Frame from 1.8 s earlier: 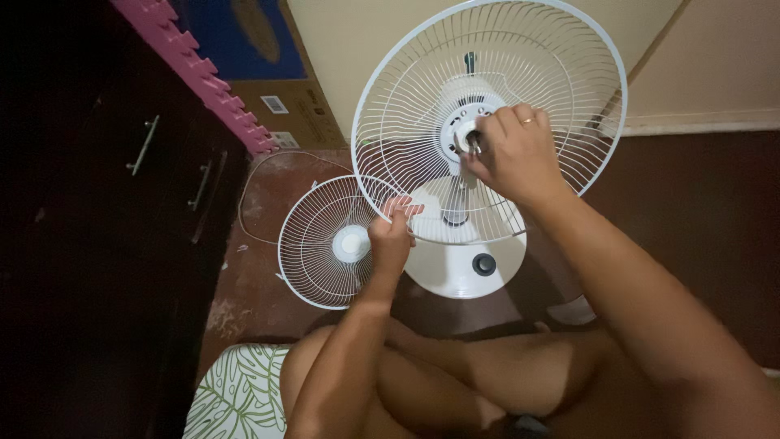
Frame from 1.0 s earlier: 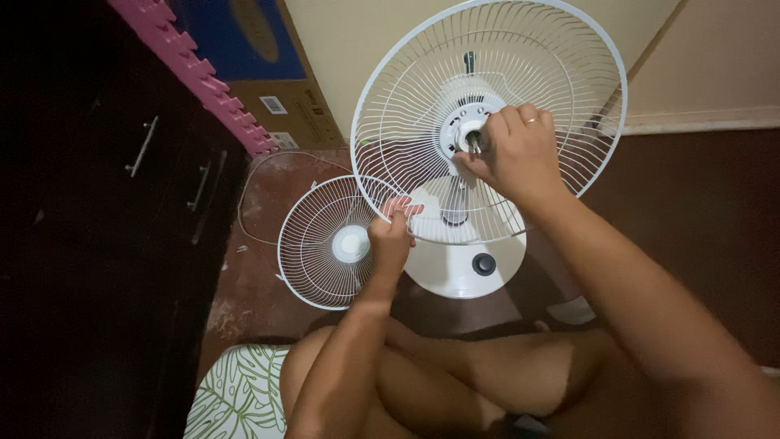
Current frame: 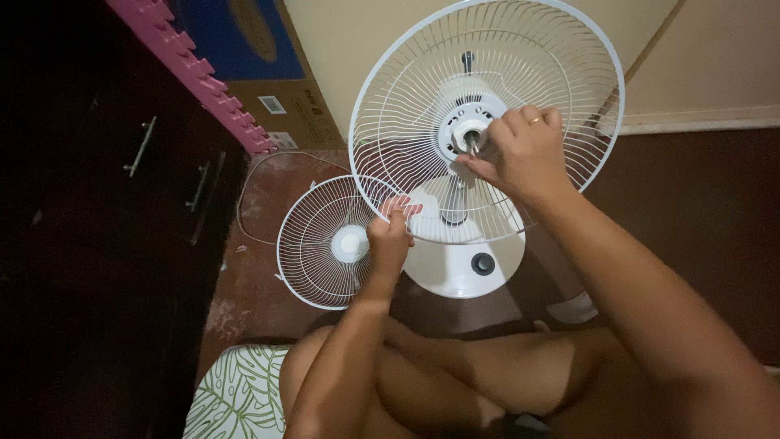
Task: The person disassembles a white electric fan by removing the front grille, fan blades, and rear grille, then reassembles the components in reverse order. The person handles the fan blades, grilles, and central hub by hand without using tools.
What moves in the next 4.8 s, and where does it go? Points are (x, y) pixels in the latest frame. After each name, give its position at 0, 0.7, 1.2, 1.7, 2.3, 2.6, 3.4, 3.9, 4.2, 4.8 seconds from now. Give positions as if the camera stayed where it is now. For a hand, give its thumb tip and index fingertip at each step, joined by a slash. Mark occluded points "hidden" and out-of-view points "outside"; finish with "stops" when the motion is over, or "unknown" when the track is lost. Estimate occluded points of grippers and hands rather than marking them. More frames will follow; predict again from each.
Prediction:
right hand: (462, 166)/(495, 141) (453, 157)/(489, 138) (467, 167)/(457, 131) (451, 147)/(489, 129) (459, 159)/(489, 134) (452, 158)/(490, 132) (453, 157)/(493, 137) (462, 158)/(490, 136) (453, 155)/(486, 132) (461, 157)/(492, 137)

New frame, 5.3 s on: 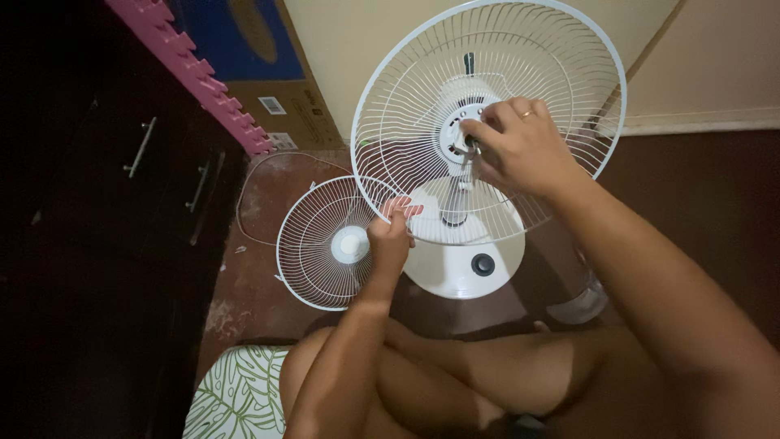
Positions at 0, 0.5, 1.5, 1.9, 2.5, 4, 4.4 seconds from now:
right hand: (475, 162)/(469, 125) (453, 152)/(487, 142) (460, 156)/(494, 143) (479, 155)/(473, 121) (468, 168)/(468, 127) (459, 154)/(491, 139) (452, 152)/(491, 147)

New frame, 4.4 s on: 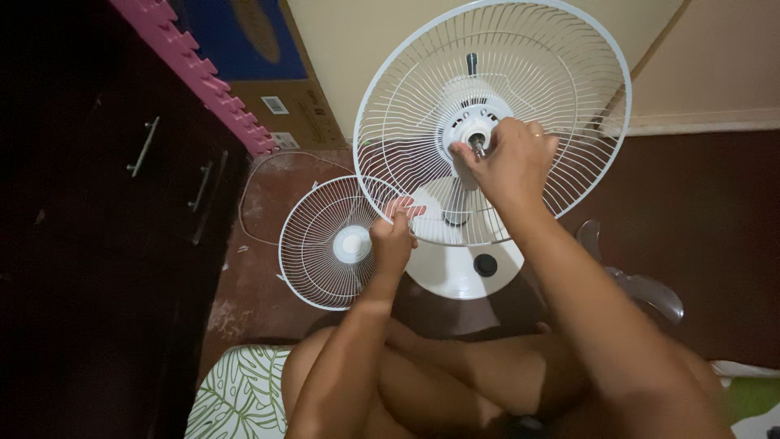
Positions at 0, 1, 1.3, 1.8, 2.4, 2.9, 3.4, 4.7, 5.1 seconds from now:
clear three-blade fan propeller: (612, 280) (612, 280) (612, 280) (612, 280) (612, 280) (608, 284) (606, 284) (748, 210) (658, 168)
right hand: (454, 153)/(493, 148) (458, 150)/(489, 142) (458, 149)/(491, 143) (465, 160)/(490, 137) (645, 217)/(673, 211) (630, 321)/(666, 272) (629, 334)/(643, 278) (751, 250)/(738, 252) (714, 189)/(708, 183)

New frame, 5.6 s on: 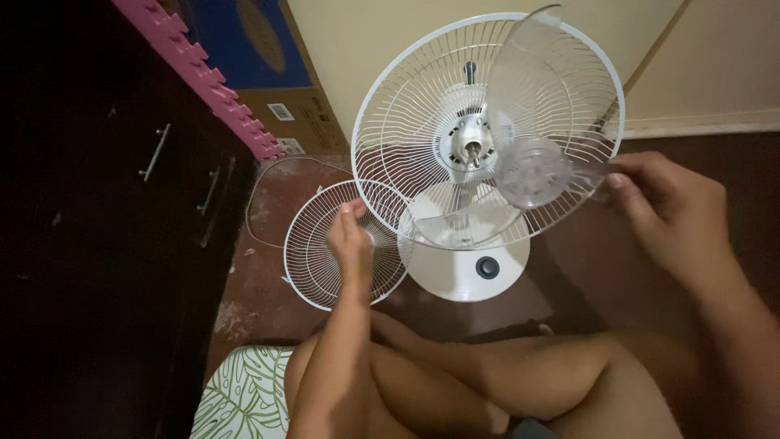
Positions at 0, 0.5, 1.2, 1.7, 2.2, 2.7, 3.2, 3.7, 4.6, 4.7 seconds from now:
clear three-blade fan propeller: (533, 172) (479, 200) (487, 195) (481, 183) (483, 193) (497, 196) (479, 173) (477, 167) (474, 161) (475, 159)
left hand: (345, 210)/(362, 206) (408, 209)/(410, 197) (465, 205)/(468, 183) (461, 203)/(461, 180) (473, 217)/(465, 188) (371, 211)/(353, 203) (398, 217)/(396, 205) (398, 218)/(398, 203) (398, 214)/(393, 200) (387, 211)/(369, 198)
right hand: (614, 180)/(611, 166) (557, 202)/(553, 187) (554, 176)/(548, 153) (519, 192)/(536, 157) (491, 204)/(497, 178) (505, 206)/(516, 179) (485, 183)/(496, 155) (482, 177)/(493, 149) (480, 172)/(493, 141) (480, 171)/(493, 139)

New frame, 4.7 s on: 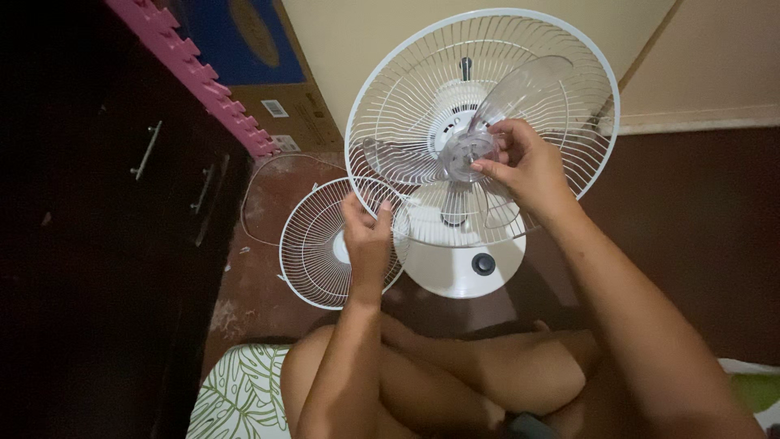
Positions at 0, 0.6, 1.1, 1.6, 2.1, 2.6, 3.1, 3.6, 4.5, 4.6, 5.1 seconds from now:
black round blade cap: (483, 263) (483, 263) (483, 263) (480, 262) (478, 261) (446, 281) (480, 177) (470, 168) (471, 164) stops
left hand: (383, 208)/(364, 196) (382, 168)/(378, 169) stops
right hand: (476, 168)/(489, 135) (474, 169)/(489, 136) (496, 209)/(505, 205) (472, 270)/(468, 256) (479, 267)/(480, 264) (448, 286)/(450, 277) (472, 195)/(491, 172) (465, 186)/(484, 172) (463, 185)/(479, 159) (460, 183)/(477, 157) (486, 184)/(467, 169)

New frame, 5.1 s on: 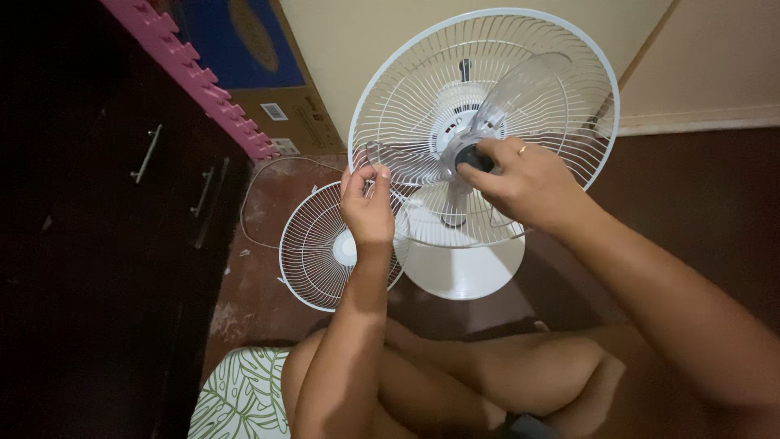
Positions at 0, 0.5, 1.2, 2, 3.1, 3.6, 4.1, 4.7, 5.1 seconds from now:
right hand: (484, 184)/(465, 169) (466, 187)/(480, 146) (466, 192)/(480, 151) (477, 188)/(468, 161) (464, 186)/(487, 153) (480, 187)/(462, 167) (465, 189)/(494, 160) (476, 187)/(460, 179) (464, 190)/(493, 154)

